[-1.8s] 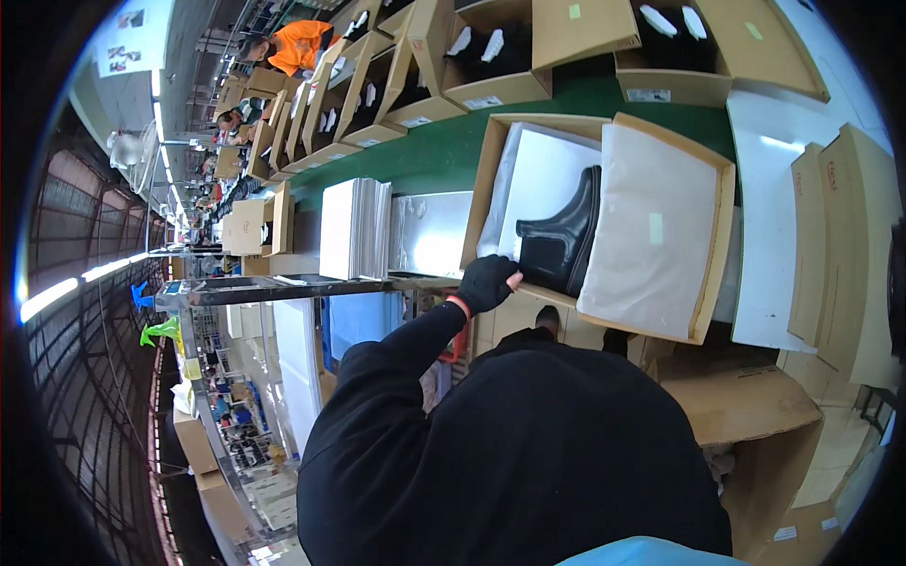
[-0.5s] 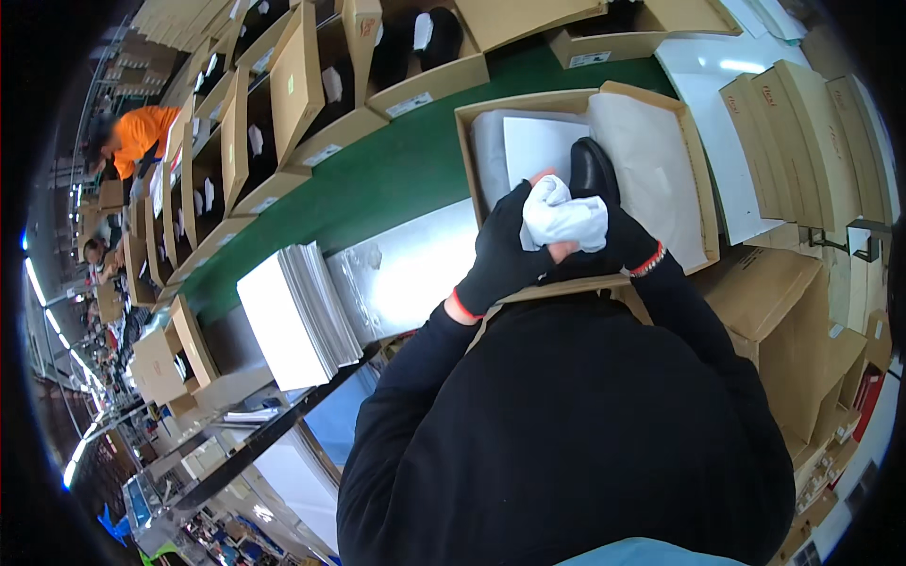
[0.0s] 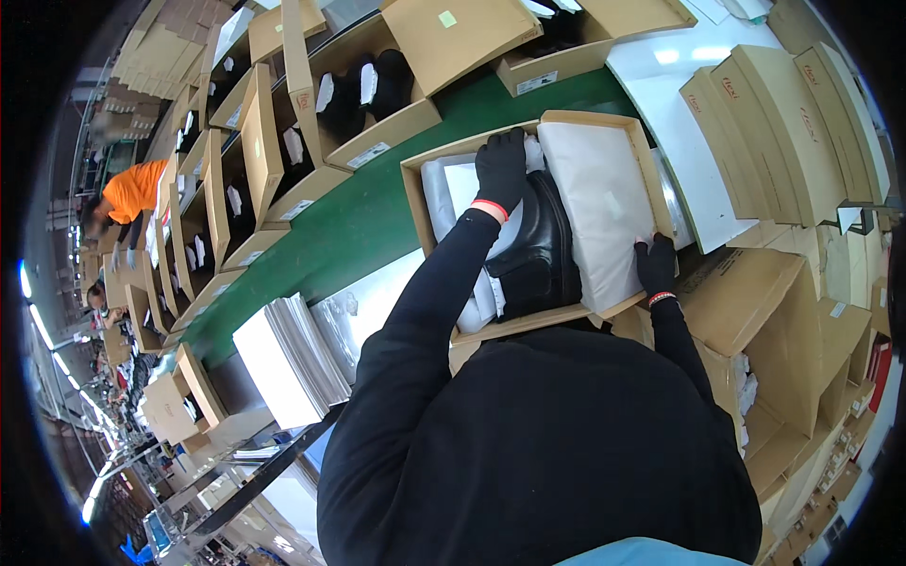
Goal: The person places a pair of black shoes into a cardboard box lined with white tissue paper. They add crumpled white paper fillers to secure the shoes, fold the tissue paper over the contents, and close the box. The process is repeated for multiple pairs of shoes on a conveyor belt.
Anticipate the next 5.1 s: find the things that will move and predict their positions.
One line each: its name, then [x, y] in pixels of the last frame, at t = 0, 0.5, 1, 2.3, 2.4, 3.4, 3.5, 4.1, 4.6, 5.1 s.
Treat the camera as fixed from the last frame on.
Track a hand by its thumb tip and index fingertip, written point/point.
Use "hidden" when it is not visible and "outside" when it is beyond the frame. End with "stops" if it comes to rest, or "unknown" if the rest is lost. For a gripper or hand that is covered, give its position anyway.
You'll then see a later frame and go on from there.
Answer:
cardboard shoebox: [535, 224] [544, 224] [529, 231] [576, 200] [550, 194] [589, 200] [680, 173] [825, 126] stops
white tissue paper sheet: [597, 209] [547, 207] [479, 237] [442, 282] [442, 282] hidden hidden hidden hidden hidden
cardboard shoebox: [396, 82] [396, 82] [396, 82] [396, 82] [396, 82] [396, 82] [396, 82] [396, 82] [396, 82] [430, 66]
black ankle boot: [340, 102] [340, 102] [340, 102] [340, 102] [340, 102] [340, 102] [340, 102] [340, 102] [340, 102] [380, 132]
left hand: [519, 161]/[523, 140] [477, 192]/[455, 158] [488, 335]/[479, 304] [453, 289]/[461, 281] [415, 291]/[442, 279] [531, 301]/[514, 247] [596, 277]/[575, 208] [646, 257]/[636, 221] [473, 265]/[471, 242] [391, 276]/[389, 260]
right hand: [638, 239]/[653, 235] [556, 243]/[553, 216] [524, 326]/[517, 315] [711, 217]/[722, 206] [726, 186]/[725, 164] [676, 225]/[669, 197] [767, 216]/[752, 184] [816, 181]/[834, 123] [610, 111]/[606, 66] [441, 110]/[436, 107]

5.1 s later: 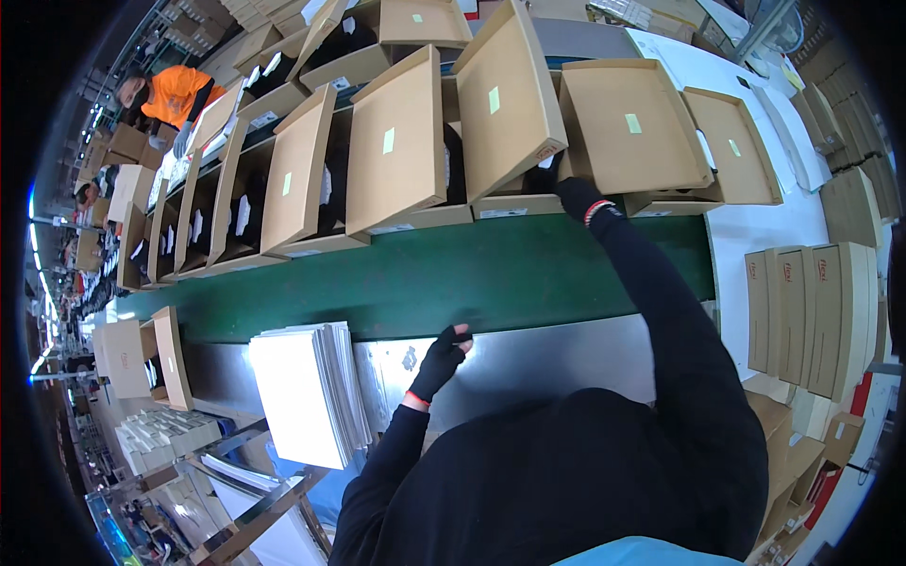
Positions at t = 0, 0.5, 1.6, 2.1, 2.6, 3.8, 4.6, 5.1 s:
cardboard shoebox: [573, 153] [647, 289] [646, 343] [632, 357] [644, 354] [636, 370] stops
black ankle boot: [552, 213] [577, 278] [422, 360] [384, 393] stops
black ankle boot: [547, 151] [547, 151] [442, 372] [428, 391] stops
white tissue paper sheet: hidden hidden hidden hidden [309, 552] [443, 487] [597, 350] [609, 337]
left hand: [469, 345]/[465, 326] [579, 308]/[580, 274] [420, 430]/[389, 404] [390, 458]/[390, 453] [283, 525]/[282, 525] [410, 524]/[361, 522] [448, 264]/[429, 231] [519, 367]/[503, 342]
right hand: [562, 198]/[557, 191] [618, 369]/[616, 363] [607, 393]/[597, 374] [612, 391]/[604, 372] [617, 391]/[613, 362] [642, 450]/[609, 415] [786, 323]/[787, 320] [792, 314]/[812, 296]

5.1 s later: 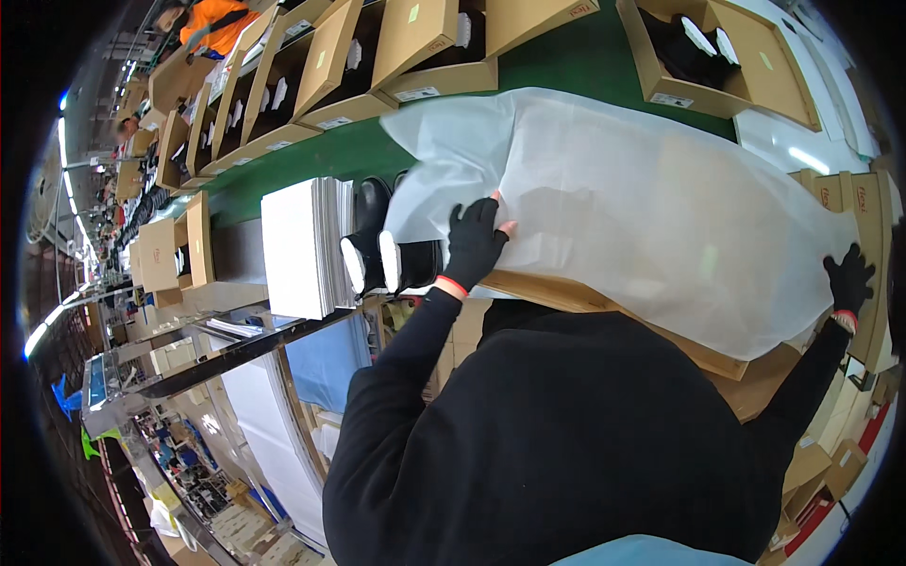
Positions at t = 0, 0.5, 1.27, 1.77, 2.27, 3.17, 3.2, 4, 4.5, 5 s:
black ankle boot: [365, 233] [365, 233] [365, 233] [365, 233] [365, 233] [369, 223] [368, 227] [574, 213] [626, 184] [615, 192]
white tissue paper sheet: [616, 212] [624, 215] [629, 224] [633, 224] [646, 221] [680, 225] stops
left hand: [509, 224]/[494, 192] [523, 256]/[513, 212] [534, 261]/[523, 231] [538, 259]/[531, 229] [651, 293]/[690, 279] [373, 265]/[357, 267] [361, 262]/[348, 267] [495, 200]/[495, 187] [553, 265]/[561, 229] [545, 269]/[541, 236]
right hand: [831, 255]/[854, 242] [653, 163]/[657, 136] [606, 235]/[607, 158] [596, 248]/[611, 186] [697, 165]/[709, 139] [618, 281]/[612, 215] [616, 276]/[611, 212] [603, 197]/[577, 199] [649, 176]/[623, 171] [609, 209]/[596, 215]

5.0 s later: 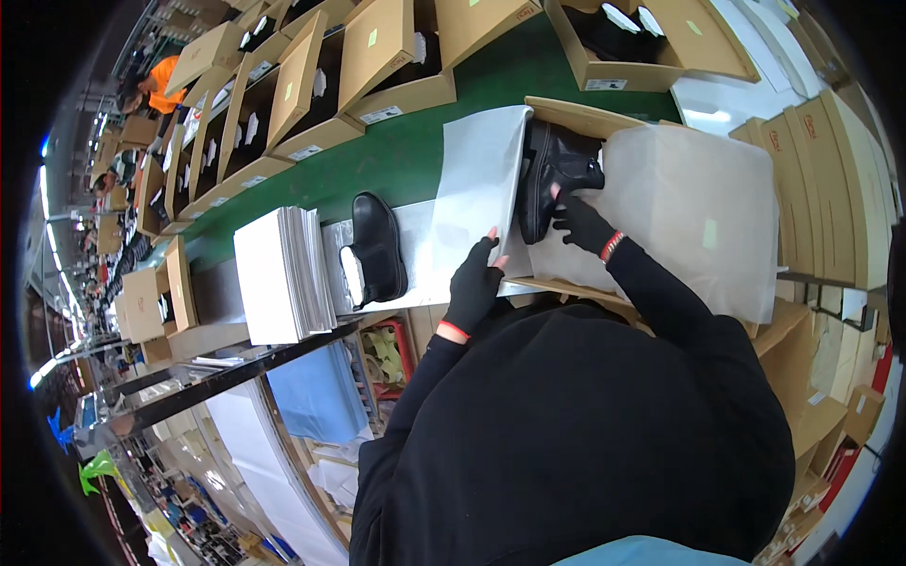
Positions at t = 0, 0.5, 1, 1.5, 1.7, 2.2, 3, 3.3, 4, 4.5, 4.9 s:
bunch of crumpled white paper wads: hidden hidden hidden [703, 360] [703, 360] [703, 360] [703, 360] [672, 357] [650, 364] [669, 388] [753, 423]
left hand: [502, 261]/[492, 230] [484, 321]/[485, 301] [539, 390]/[547, 377] [702, 459]/[725, 446] [696, 449]/[710, 442] [687, 451]/[690, 438] [714, 428]/[713, 404] [707, 341]/[717, 323] [666, 353]/[656, 320] [689, 389]/[688, 371] [764, 438]/[782, 405]
right hand: [556, 194]/[548, 205] [537, 348]/[548, 314] [709, 428]/[726, 412] [709, 406]/[720, 391] [694, 399]/[708, 381] [683, 311]/[700, 281] [697, 361]/[713, 353] [672, 390]/[679, 391] [670, 382]/[657, 372] [693, 387]/[683, 377] [767, 383]/[760, 368]

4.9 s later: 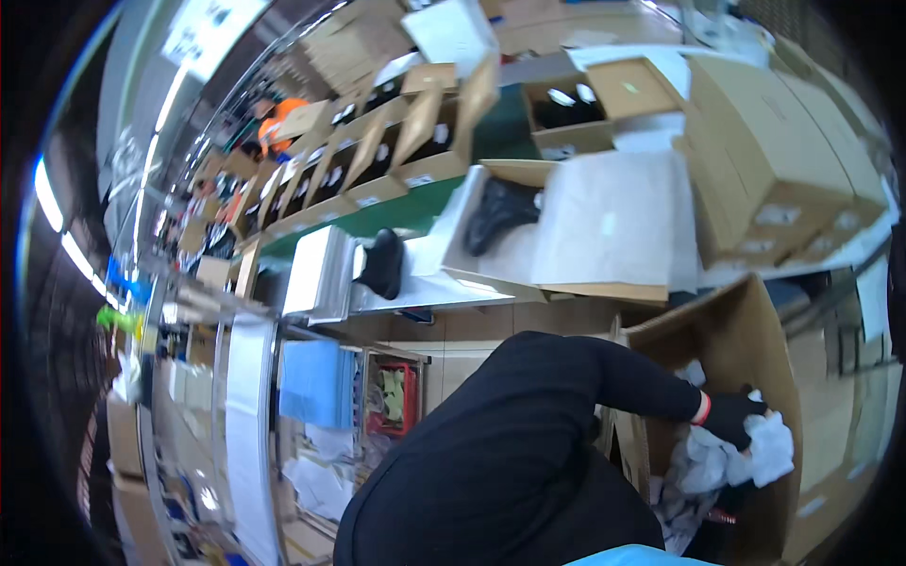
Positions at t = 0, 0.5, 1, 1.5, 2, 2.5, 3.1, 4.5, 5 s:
bunch of crumpled white paper wads: [736, 453] [717, 237] [388, 185] [344, 191] [346, 193] [344, 193] [349, 197] [361, 232] [361, 232]
crumpled white paper wad: hidden hidden hidden hidden hidden hidden hidden [298, 194] [277, 210]
left hand: [738, 452]/[763, 410] [594, 300]/[590, 182] [332, 218]/[316, 179] [298, 219]/[283, 193] [301, 216]/[288, 194] [301, 213]/[289, 192] [311, 211]/[297, 194] [306, 206]/[292, 197] [286, 211]/[274, 202]
right hand: [759, 410]/[748, 397] [717, 244]/[697, 224] [401, 157]/[394, 157] [345, 168]/[344, 164] [339, 171]/[340, 166] [333, 168]/[334, 167] [334, 168]/[338, 167] [320, 183]/[318, 181] [294, 201]/[296, 196]

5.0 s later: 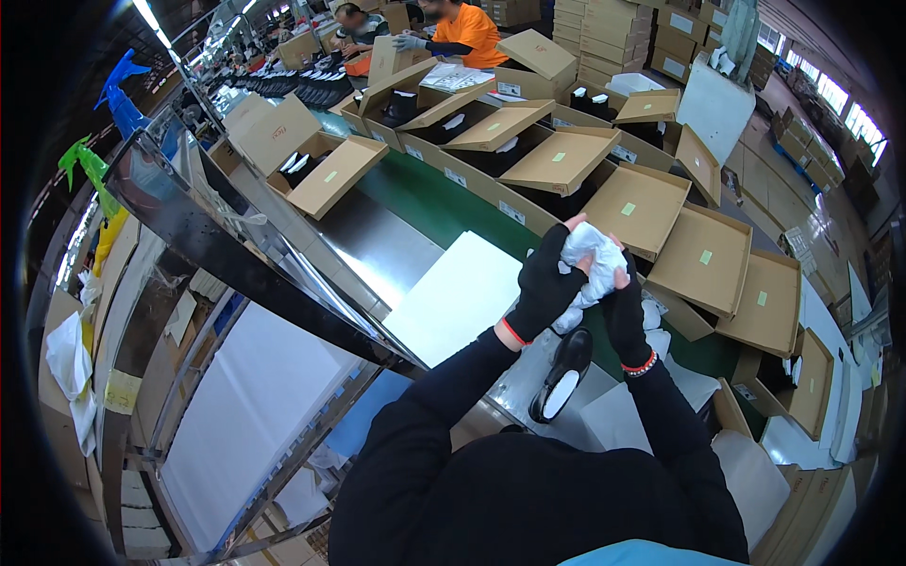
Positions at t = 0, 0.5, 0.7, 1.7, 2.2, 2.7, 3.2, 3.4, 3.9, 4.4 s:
black ankle boot: [703, 429] [703, 429] [703, 429] [703, 429] [703, 429] [703, 429] [679, 432] [684, 434] [721, 460] [721, 460]
white tissue paper sheet: [672, 439] [672, 439] [672, 439] [672, 439] [672, 439] [672, 439] [672, 439] [672, 439] [699, 482] [738, 516]
crumpled white paper wad: [595, 260] [596, 271] [597, 276] [658, 373] [669, 484] [647, 485] [628, 476] [628, 476] [628, 476] hidden
left hand: [588, 260]/[580, 217] [583, 271]/[589, 232] [591, 279]/[593, 240] [647, 398]/[659, 352] [649, 484]/[676, 469] [644, 464]/[643, 461] [626, 467]/[632, 467] [628, 467]/[638, 462] [579, 439]/[572, 419] [680, 483]/[681, 477]
right hand: [618, 267]/[607, 239] [600, 286]/[601, 265] [604, 289]/[605, 268] [650, 452]/[668, 425] [641, 508]/[641, 496] [653, 497]/[662, 476] [669, 442]/[689, 410] [670, 437]/[689, 405] [709, 476]/[736, 460] [700, 467]/[728, 434]

